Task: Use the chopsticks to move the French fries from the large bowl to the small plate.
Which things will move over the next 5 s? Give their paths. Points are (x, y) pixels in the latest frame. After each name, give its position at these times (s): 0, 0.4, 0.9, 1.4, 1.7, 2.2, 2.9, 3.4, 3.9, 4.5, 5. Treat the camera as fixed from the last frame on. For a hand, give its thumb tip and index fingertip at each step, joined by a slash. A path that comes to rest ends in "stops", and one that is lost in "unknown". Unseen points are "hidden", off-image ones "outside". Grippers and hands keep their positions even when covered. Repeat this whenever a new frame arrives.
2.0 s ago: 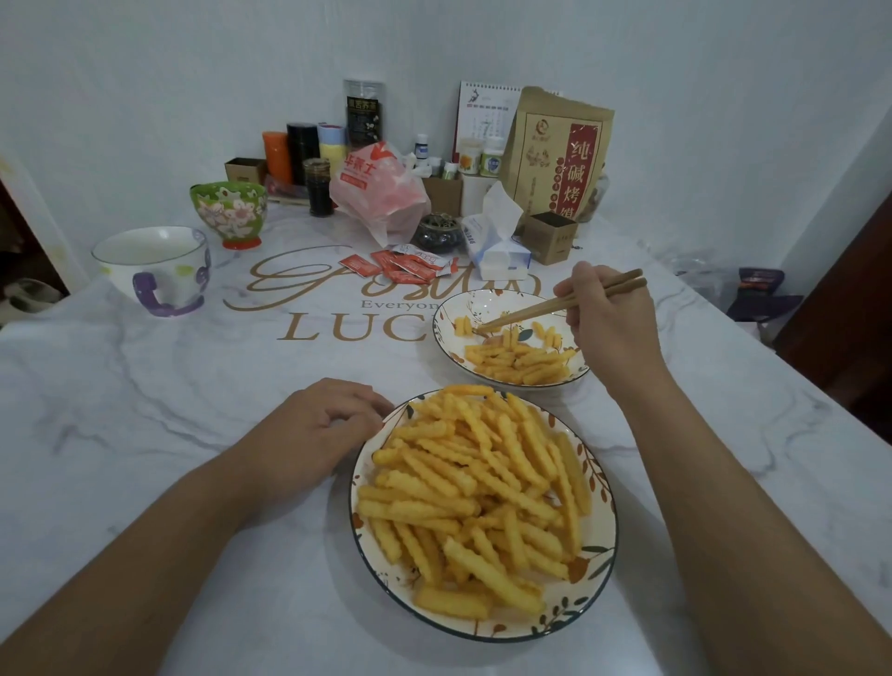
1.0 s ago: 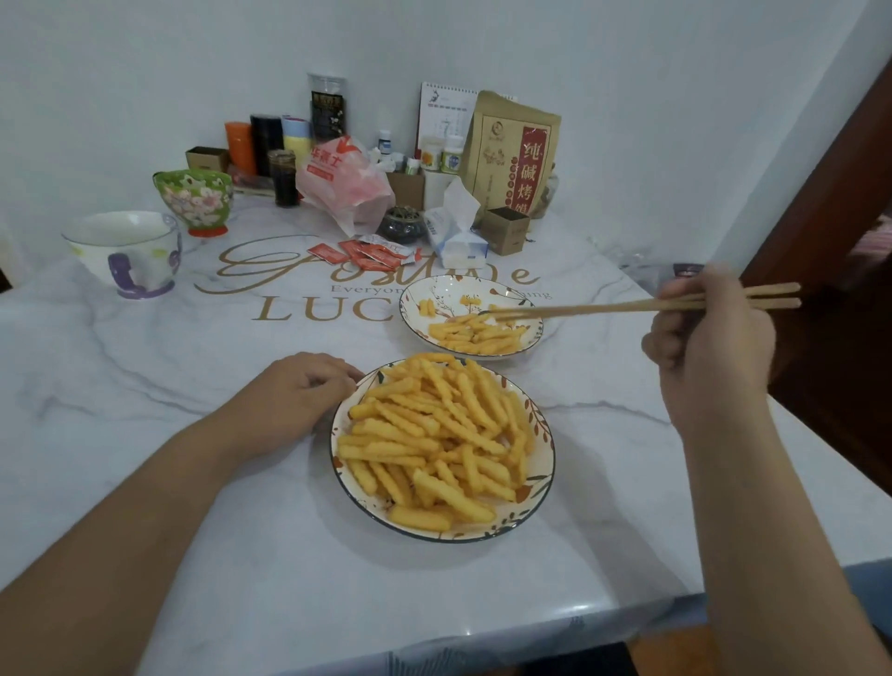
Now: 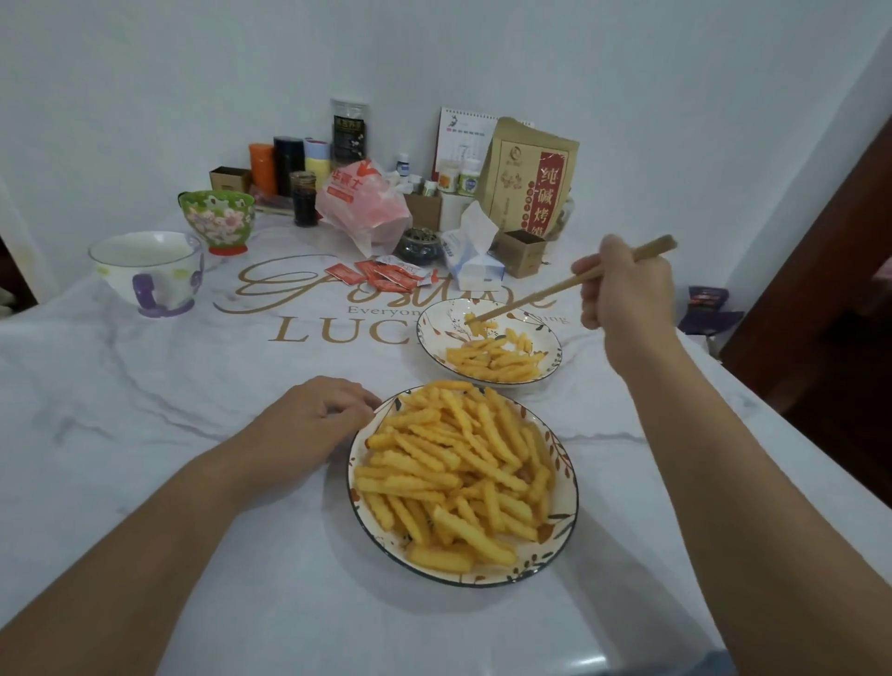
pair of wooden chopsticks: (571, 282) (724, 385) (627, 313) (567, 282) (566, 281) (611, 283) (598, 280) (708, 349) (546, 286) (524, 280) (669, 329)
short crinkle-cut fry: (472, 322) (561, 453) hidden hidden hidden hidden hidden hidden hidden hidden hidden
left hand: (372, 406)/(397, 422) (374, 404)/(396, 414) (351, 433)/(334, 457) (333, 388)/(350, 409) (337, 397)/(361, 404) (356, 399)/(365, 426) stops
right hand: (610, 245)/(575, 271) (768, 325)/(727, 369) (661, 273)/(630, 300) (580, 225)/(560, 271) (588, 218)/(565, 266) (654, 218)/(610, 267) (655, 218)/(608, 263) (758, 267)/(716, 323) (561, 237)/(543, 272) (552, 216)/(525, 261) (707, 237)/(677, 302)

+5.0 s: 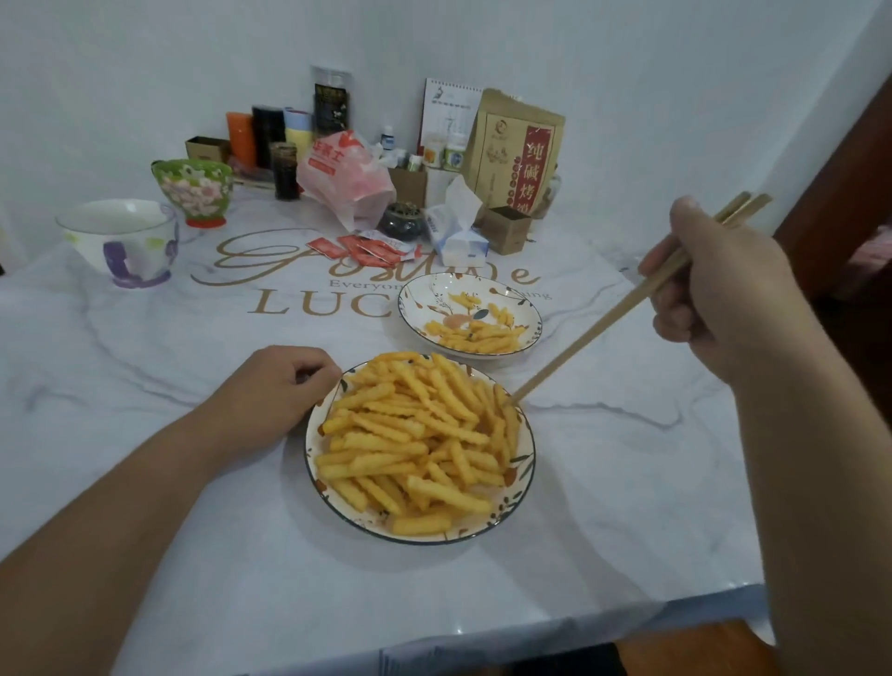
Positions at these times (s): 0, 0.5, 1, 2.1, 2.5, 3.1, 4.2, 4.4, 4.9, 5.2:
pair of wooden chopsticks: (640, 295) (568, 267) (505, 263) (549, 267) (506, 266) (610, 332) (528, 267) (582, 255) (620, 310) (578, 277)
right hand: (678, 203)/(647, 268) (596, 222)/(569, 254) (525, 201)/(503, 243) (577, 214)/(548, 257) (527, 209)/(503, 258) (618, 245)/(618, 302) (552, 202)/(527, 255) (642, 190)/(600, 233) (648, 225)/(637, 275) (626, 226)/(585, 265)

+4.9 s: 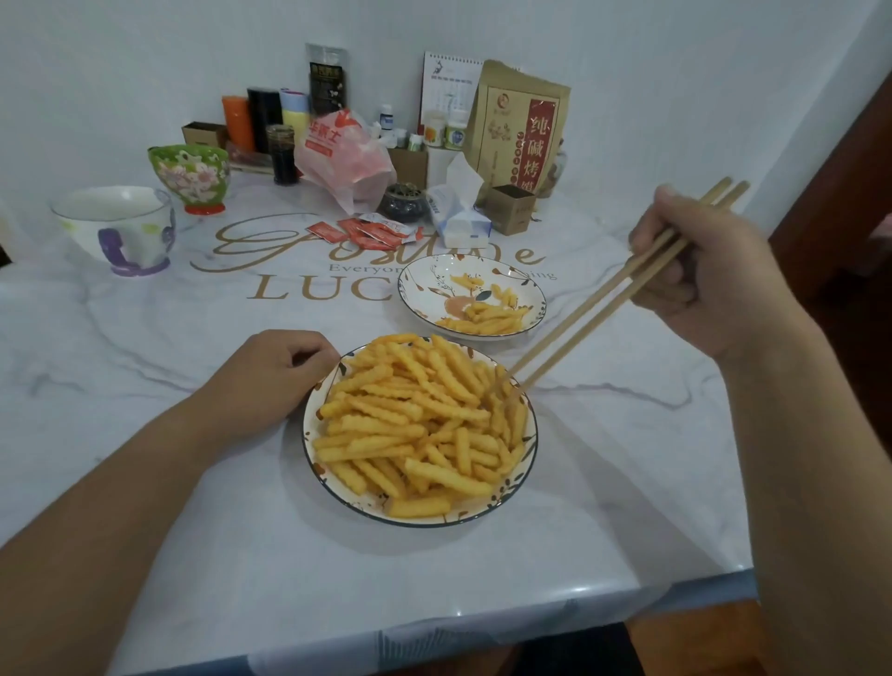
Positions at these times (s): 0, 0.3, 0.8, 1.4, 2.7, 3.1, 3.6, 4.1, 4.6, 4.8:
pair of wooden chopsticks: (624, 284) (581, 252) (518, 249) (637, 275) (563, 242) (651, 308) (586, 248) (530, 244) (512, 248) (523, 247)
crinkle-cut fry: hidden hidden (449, 319) (497, 344) hidden hidden hidden hidden hidden hidden
left hand: (335, 350)/(341, 380) (333, 351)/(339, 379) (334, 351)/(340, 378) (334, 350)/(340, 380) (334, 351)/(340, 380) (334, 350)/(339, 379) (327, 362)/(328, 381) stops
right hand: (654, 193)/(641, 246) (632, 196)/(588, 239) (537, 190)/(517, 238) (686, 208)/(656, 254) (625, 174)/(576, 224) (704, 232)/(679, 282) (618, 190)/(582, 232) (556, 197)/(530, 235) (529, 203)/(510, 235) (539, 207)/(521, 236)

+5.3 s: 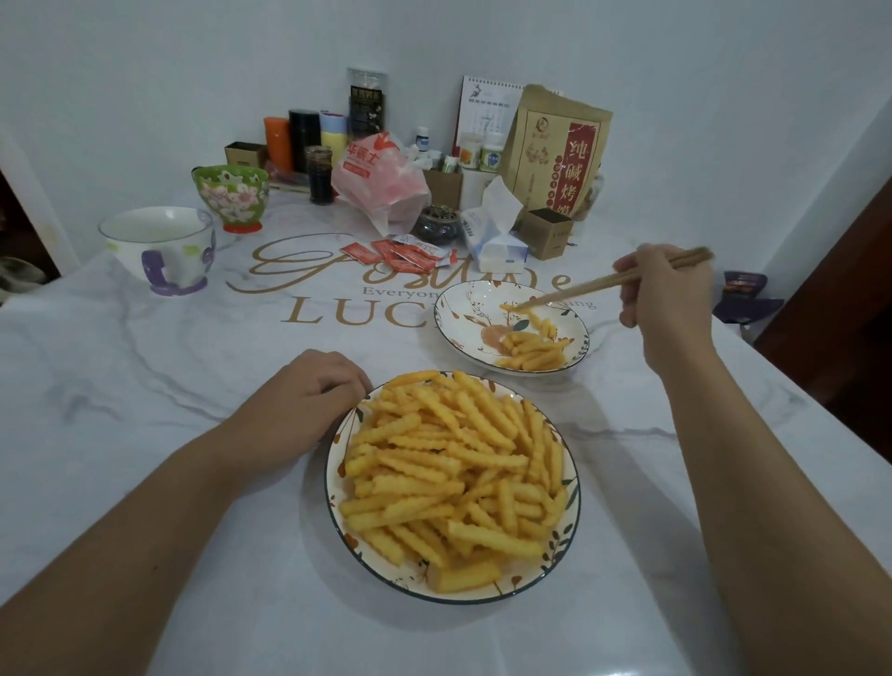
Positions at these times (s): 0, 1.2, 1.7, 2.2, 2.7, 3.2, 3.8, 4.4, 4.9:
pair of wooden chopsticks: (610, 280) (611, 293) (631, 321) (612, 296) (613, 300) (623, 303) (592, 327) (601, 302) (595, 295)
large patterned bowl heaped with fries: (453, 486) (453, 486) (453, 486) (455, 488) (452, 485) (409, 459) (393, 439) (373, 420) (400, 424)
left hand: (358, 386)/(374, 415) (363, 382)/(376, 409) (356, 388)/(374, 408) (358, 392)/(380, 395) (350, 406)/(398, 369) (320, 386)/(361, 358) (304, 379)/(339, 355) (290, 372)/(314, 347) (320, 331)/(345, 333)
right hand: (640, 258)/(619, 273) (663, 251)/(617, 281) (676, 255)/(663, 298) (634, 272)/(608, 289) (631, 280)/(615, 292) (654, 273)/(628, 293) (631, 271)/(623, 301) (625, 282)/(603, 293) (616, 289)/(599, 289)

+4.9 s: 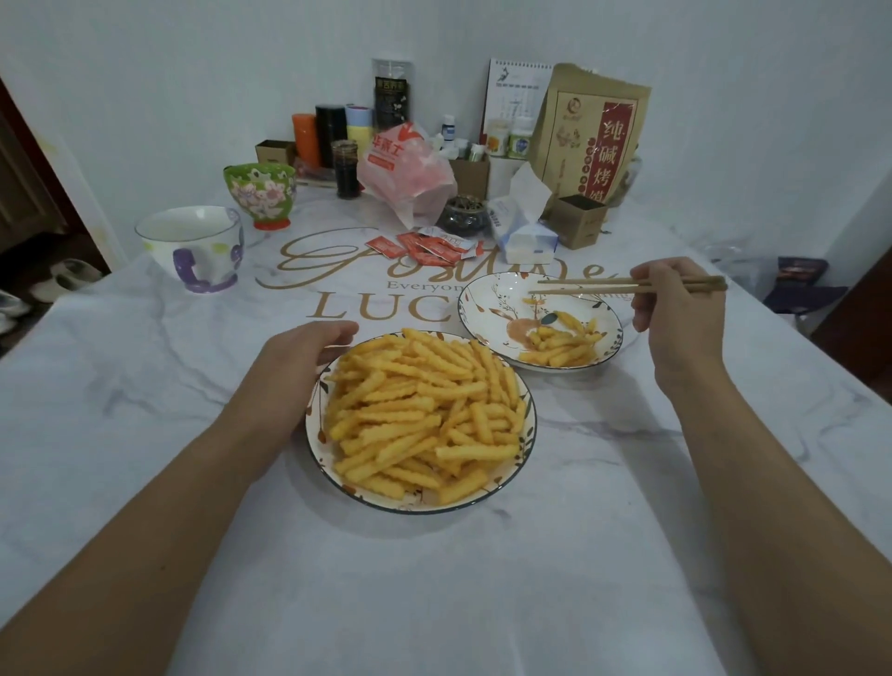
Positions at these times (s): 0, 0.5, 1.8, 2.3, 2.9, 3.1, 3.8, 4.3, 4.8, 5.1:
pair of wooden chopsticks: (629, 286) (633, 292) (676, 288) (728, 281) (647, 252) (661, 250) (719, 257) (656, 261) (687, 255) (667, 303)
large patterned bowl heaped with fries: (420, 421) (421, 422) (443, 428) stops
crinkle-cut fry: hidden hidden hidden hidden hidden (573, 304) (579, 309) (576, 309) (542, 278) (527, 416)
left hand: (340, 327)/(366, 328) (347, 317)/(376, 317) (361, 331)/(391, 336) (355, 334)/(392, 337) stops
right hand: (653, 278)/(633, 279) (676, 258)/(636, 284) (749, 240)/(698, 270) (777, 242)/(733, 276) (674, 178)/(641, 240) (704, 179)/(657, 239) (773, 193)/(729, 237) (688, 191)/(647, 251) (777, 191)/(715, 235) (699, 203)/(677, 274)

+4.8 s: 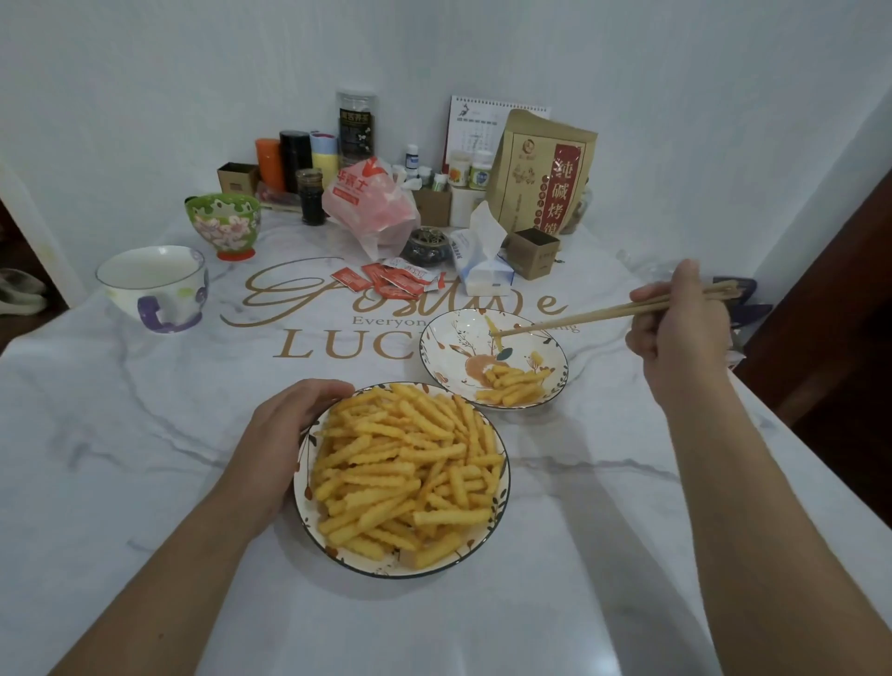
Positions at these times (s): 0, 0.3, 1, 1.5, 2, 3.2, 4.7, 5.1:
pair of wooden chopsticks: (616, 312) (594, 367) (610, 322) (621, 324) (626, 310) (585, 306) (571, 300) (541, 310)
crinkle-cut fry: (493, 330) (477, 466) hidden hidden hidden hidden hidden hidden
right hand: (687, 262)/(638, 299) (618, 283)/(601, 343) (628, 274)/(608, 310) (677, 274)/(640, 310) (680, 256)/(637, 298) (617, 244)/(583, 292) (589, 254)/(568, 292) (558, 254)/(539, 301)

